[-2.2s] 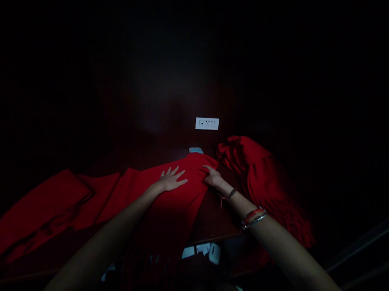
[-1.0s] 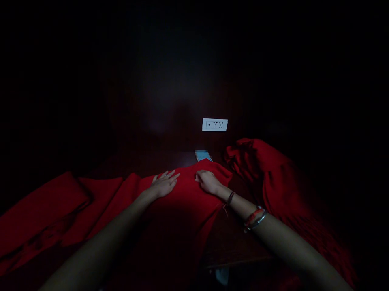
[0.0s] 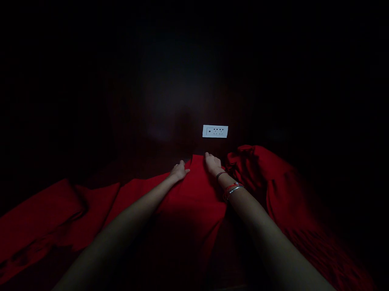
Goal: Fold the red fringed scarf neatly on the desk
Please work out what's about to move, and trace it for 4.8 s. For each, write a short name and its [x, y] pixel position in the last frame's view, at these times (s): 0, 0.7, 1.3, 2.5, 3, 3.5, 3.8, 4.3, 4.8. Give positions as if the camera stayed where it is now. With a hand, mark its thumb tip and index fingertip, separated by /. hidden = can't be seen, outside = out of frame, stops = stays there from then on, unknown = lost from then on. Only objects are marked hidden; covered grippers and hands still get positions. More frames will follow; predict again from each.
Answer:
red fringed scarf: [179, 204] [172, 212] [180, 207] [180, 207] [197, 212] [213, 216] [189, 212] [179, 193] [173, 205]
left hand: [190, 169]/[186, 165] [186, 187]/[186, 179] [194, 210]/[186, 191] [122, 188]/[108, 174] unknown
right hand: [208, 158]/[206, 157] [189, 200]/[191, 187] [197, 208]/[197, 193] [201, 187]/[207, 179] [202, 144]/[199, 143] unknown

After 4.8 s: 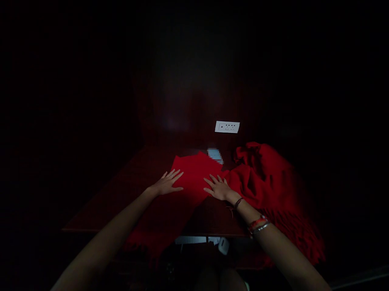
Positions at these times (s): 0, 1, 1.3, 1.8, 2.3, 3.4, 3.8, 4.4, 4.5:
left hand: [182, 190]/[183, 173] [186, 176]/[185, 167] [187, 172]/[186, 167] [189, 160]/[191, 157] [191, 159]/[191, 154] [181, 180]/[181, 171] [192, 220]/[197, 198] [195, 187]/[197, 178] [196, 184]/[198, 175]
right hand: [204, 189]/[205, 179] [225, 175]/[228, 175] [208, 170]/[210, 169] [209, 167]/[209, 166] [217, 167]/[216, 167] [203, 184]/[204, 175] unknown

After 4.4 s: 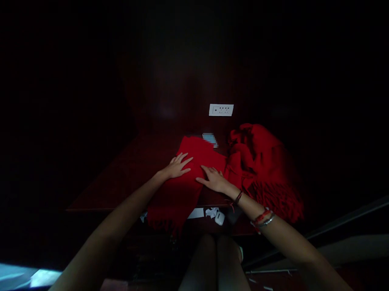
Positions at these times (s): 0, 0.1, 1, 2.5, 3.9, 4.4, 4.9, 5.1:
left hand: [191, 168]/[193, 160] [192, 166]/[194, 158] [192, 157]/[192, 152] [189, 164]/[185, 155] [185, 151]/[186, 146] [178, 152]/[180, 148] [174, 147]/[173, 144] [171, 143]/[168, 139]
right hand: [198, 178]/[201, 166] [197, 182]/[200, 167] [202, 189]/[193, 183] [197, 164]/[197, 157] [210, 149]/[210, 145] [197, 165]/[194, 158] unknown

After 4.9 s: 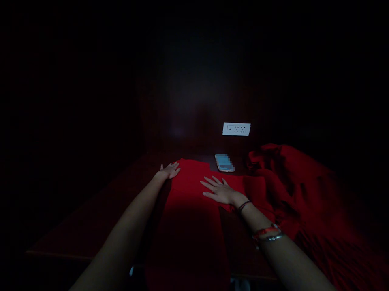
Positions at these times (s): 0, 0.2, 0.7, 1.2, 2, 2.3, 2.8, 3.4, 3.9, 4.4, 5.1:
left hand: [182, 169]/[181, 165] [178, 164]/[176, 159] [191, 183]/[188, 174] [195, 190]/[192, 176] [193, 184]/[186, 174] [183, 181]/[175, 168] [181, 198]/[178, 171] [182, 185]/[183, 174] [182, 188]/[184, 177] [183, 189]/[183, 177] unknown

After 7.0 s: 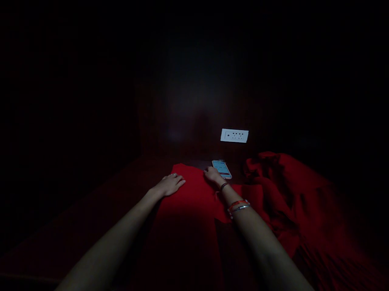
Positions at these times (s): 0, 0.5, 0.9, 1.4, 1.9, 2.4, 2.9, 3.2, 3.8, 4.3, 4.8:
red fringed scarf: [191, 214] [196, 212] [194, 209] [193, 204] [191, 205] [192, 204] [191, 203] [191, 204] [191, 212] [191, 216] [190, 217]
left hand: [185, 180]/[184, 178] [185, 163]/[181, 161] [177, 158]/[179, 157] [185, 150]/[187, 150] [180, 150]/[184, 149] [187, 160]/[189, 160] [187, 163]/[189, 162] [188, 159]/[189, 160] [190, 181]/[188, 175] [187, 183]/[186, 176] unknown

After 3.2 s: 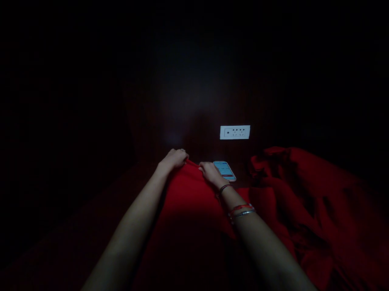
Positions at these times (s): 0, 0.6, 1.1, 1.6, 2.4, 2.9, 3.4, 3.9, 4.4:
red fringed scarf: [192, 214] [193, 224] [193, 230] [192, 231] [190, 234] stops
left hand: [184, 163]/[186, 163] [189, 188]/[187, 180] [185, 191]/[184, 183] unknown
right hand: [199, 167]/[199, 169] [189, 184]/[191, 176] [195, 196]/[198, 185] unknown

